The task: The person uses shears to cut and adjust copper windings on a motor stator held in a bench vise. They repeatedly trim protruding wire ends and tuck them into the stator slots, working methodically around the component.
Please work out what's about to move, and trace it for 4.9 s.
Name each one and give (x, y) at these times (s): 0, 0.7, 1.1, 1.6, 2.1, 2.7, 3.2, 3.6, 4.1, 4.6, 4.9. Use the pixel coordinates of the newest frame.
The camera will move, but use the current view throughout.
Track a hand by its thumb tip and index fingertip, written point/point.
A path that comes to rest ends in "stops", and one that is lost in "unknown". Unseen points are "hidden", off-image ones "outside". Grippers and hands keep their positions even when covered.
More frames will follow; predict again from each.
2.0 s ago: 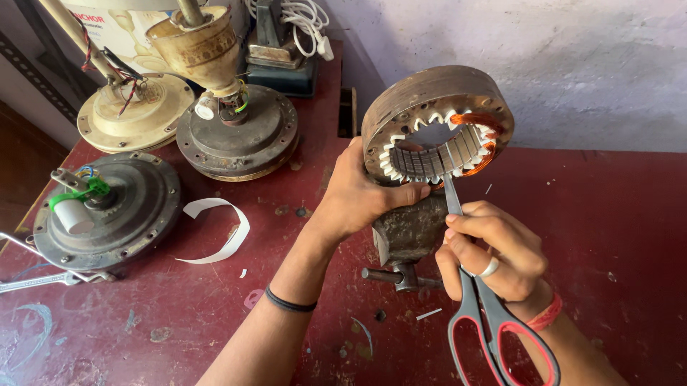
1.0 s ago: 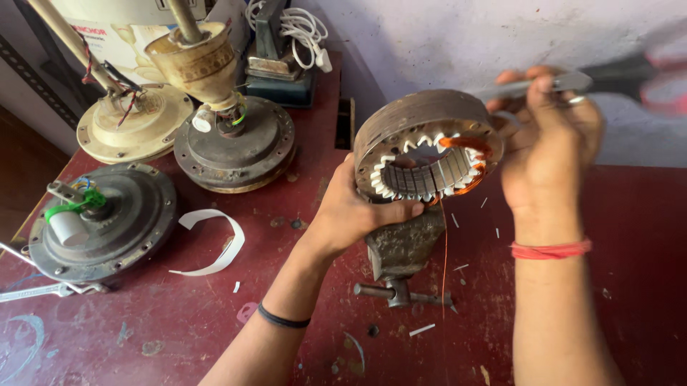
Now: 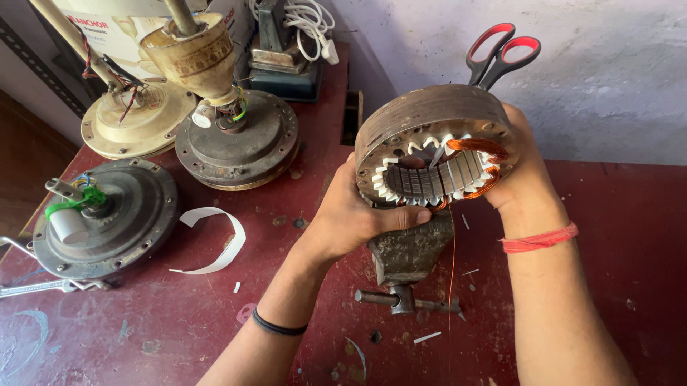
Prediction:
red and black handled scissors: (483, 79) (477, 82) (450, 83) (442, 80) (421, 78) (421, 77) (419, 85) (421, 94) (421, 93) outside (513, 342)
right hand: (478, 105)/(459, 112) (473, 106)/(458, 111) (476, 117)/(454, 116) (474, 121)/(453, 117) (469, 119)/(445, 122) (469, 112)/(445, 116) (467, 125)/(452, 132) (461, 147)/(444, 149) (429, 125)/(419, 133) (530, 272)/(546, 274) (460, 257)/(471, 258)

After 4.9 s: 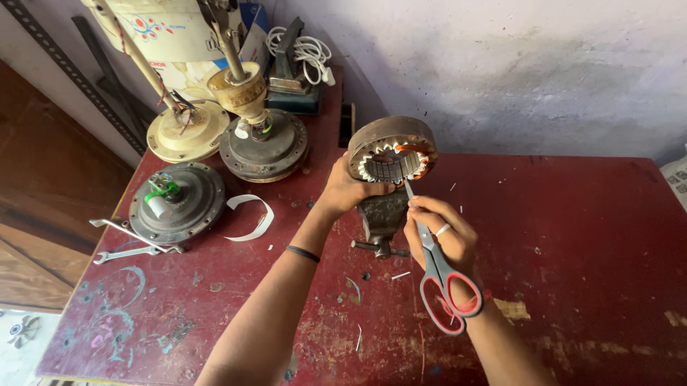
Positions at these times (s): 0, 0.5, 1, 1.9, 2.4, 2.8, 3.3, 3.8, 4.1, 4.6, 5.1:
red and black handled scissors: (435, 257) (427, 250) (420, 242) (414, 267) (401, 253) (396, 249) (414, 267) (447, 252) (445, 252) (538, 117) (414, 98)
left hand: (390, 191)/(386, 161) (390, 189)/(385, 158) (392, 192)/(385, 160) (382, 193)/(378, 160) (381, 192)/(382, 161) (378, 193)/(383, 162) (380, 193)/(382, 163) (384, 193)/(383, 167) (385, 193)/(383, 164) (384, 191)/(381, 162) (383, 192)/(368, 146)
right hand: (408, 213)/(412, 212) (404, 207)/(407, 206) (401, 203)/(406, 203) (387, 220)/(393, 218) (378, 209)/(383, 207) (374, 203)/(380, 205) (387, 218)/(392, 220) (412, 217)/(416, 215) (410, 215)/(411, 222) (512, 113)/(509, 112) (399, 133)/(396, 132)

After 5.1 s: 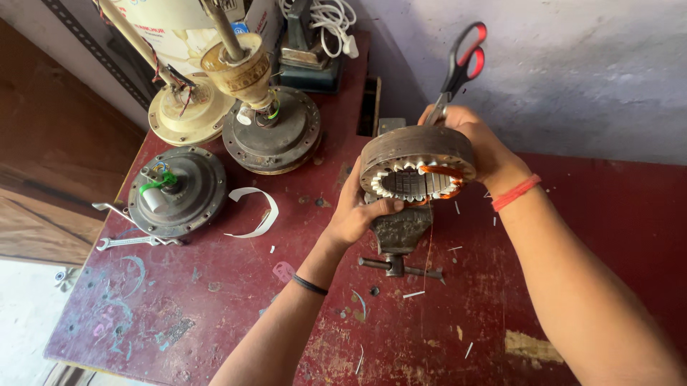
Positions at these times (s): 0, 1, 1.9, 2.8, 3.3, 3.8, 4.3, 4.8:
red and black handled scissors: (450, 90) (419, 96) (445, 88) (621, 282) (459, 264) (468, 285) (451, 310) (435, 291)
left hand: (400, 207)/(388, 148) (400, 209)/(396, 159) (403, 209)/(404, 163) (404, 208)/(401, 161) (399, 203)/(402, 170) (401, 206)/(403, 175) (400, 204)/(401, 169) (400, 203)/(403, 167)
right hand: (427, 133)/(423, 132) (408, 137)/(402, 145) (439, 133)/(433, 140) (516, 231)/(517, 237) (424, 245)/(424, 233) (424, 250)/(435, 253) (421, 252)/(424, 247) (419, 245)/(420, 232)

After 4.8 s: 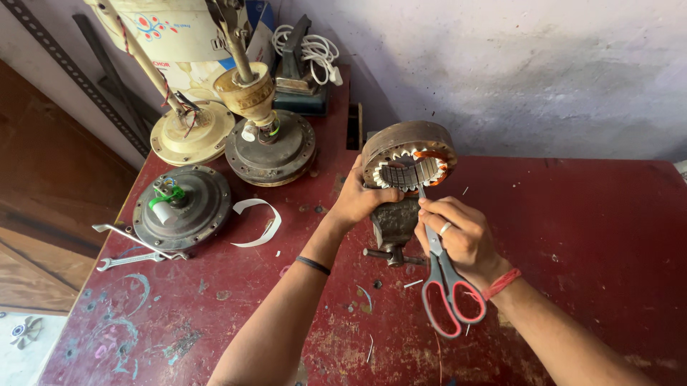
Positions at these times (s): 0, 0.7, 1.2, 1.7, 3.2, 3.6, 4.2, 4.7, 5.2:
red and black handled scissors: (440, 262) (518, 237) (504, 245) (489, 255) stops
thin copper wire: (427, 277) (427, 277) (427, 277) (433, 274) (423, 289) (412, 239) (422, 286) (456, 244) (452, 196)
left hand: (400, 195)/(398, 166) (398, 196)/(395, 163) (398, 193)/(393, 160) (398, 195)/(393, 159) (396, 197)/(396, 164) (369, 197)/(356, 172) (419, 234)/(423, 212) (410, 224)/(407, 213) (403, 222)/(379, 203)
right hand: (422, 227)/(421, 214) (490, 253)/(492, 256) (461, 223)/(464, 215) (432, 233)/(429, 236) (423, 376)/(429, 380) (395, 288)/(419, 257) (421, 321)/(415, 316) (463, 268)/(458, 263) (455, 198)/(458, 199)

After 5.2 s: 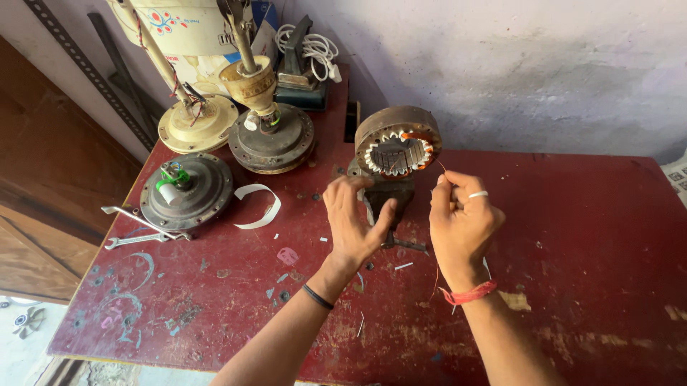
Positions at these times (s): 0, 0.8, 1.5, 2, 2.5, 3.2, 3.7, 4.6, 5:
thin copper wire: (441, 177) (410, 169) (405, 183) (407, 177) (409, 177) (417, 234) (416, 238) (414, 192) (414, 201)
left hand: (394, 201)/(372, 183) (396, 179)/(383, 159) (391, 182)/(390, 140) (398, 184)/(391, 144) (388, 189)/(389, 133) (391, 192)/(391, 140) (391, 187)/(386, 141) (392, 187)/(393, 156) (392, 190)/(393, 149)
right hand: (443, 178)/(446, 178) (414, 186)/(421, 173) (412, 180)/(415, 170) (408, 180)/(413, 172) (408, 179)/(412, 174) (408, 188)/(405, 177) (405, 186)/(407, 181) (413, 196)/(415, 189) (413, 210)/(414, 202)

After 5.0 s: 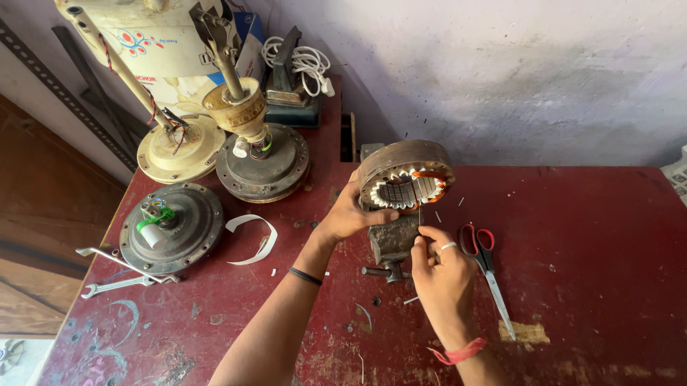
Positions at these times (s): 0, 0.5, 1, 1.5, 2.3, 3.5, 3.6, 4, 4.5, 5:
red and black handled scissors: (486, 267) (486, 267) (486, 267) (486, 267) (486, 267) (486, 267) (486, 267) (486, 267) (486, 267) (474, 252)
thin copper wire: (420, 231) (425, 248) stops
left hand: (395, 219)/(394, 173) (393, 216)/(391, 172) (391, 216)/(388, 170) (387, 208)/(379, 168) (389, 208)/(379, 171) (383, 211)/(378, 176) (382, 210)/(378, 178) (385, 208)/(376, 168) (387, 215)/(382, 176) (386, 213)/(374, 165)
right hand: (419, 240)/(420, 231) (409, 203)/(417, 159) (412, 208)/(416, 167) (405, 204)/(418, 163) (405, 203)/(413, 163) (409, 207)/(418, 166) (408, 207)/(419, 168) (406, 205)/(419, 166) (455, 215)/(466, 195) (477, 278)/(477, 280)

